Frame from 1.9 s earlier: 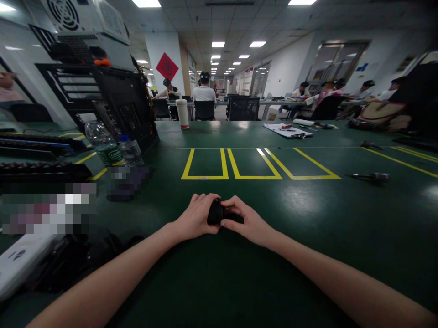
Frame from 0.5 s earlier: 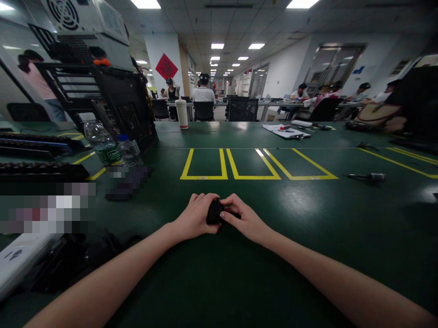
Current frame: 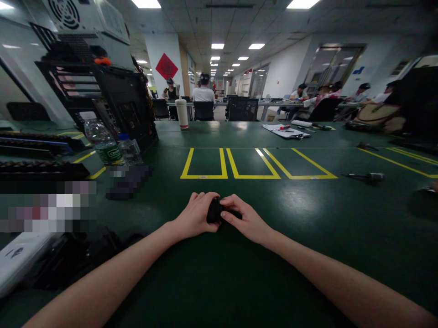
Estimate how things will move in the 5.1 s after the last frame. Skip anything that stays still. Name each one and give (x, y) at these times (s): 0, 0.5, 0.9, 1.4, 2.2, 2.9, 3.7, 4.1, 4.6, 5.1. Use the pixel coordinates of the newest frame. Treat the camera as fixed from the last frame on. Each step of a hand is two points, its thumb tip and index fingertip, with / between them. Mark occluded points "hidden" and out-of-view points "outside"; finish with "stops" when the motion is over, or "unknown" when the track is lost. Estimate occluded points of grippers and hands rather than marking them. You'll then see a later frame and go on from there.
left hand: (219, 225)/(222, 200) (220, 225)/(223, 200) (219, 225)/(222, 201) (219, 225)/(222, 200) (222, 229)/(222, 200) (218, 210)/(223, 201) (219, 213)/(223, 200) (218, 216)/(223, 200) (218, 229)/(223, 200) (218, 228)/(223, 203)

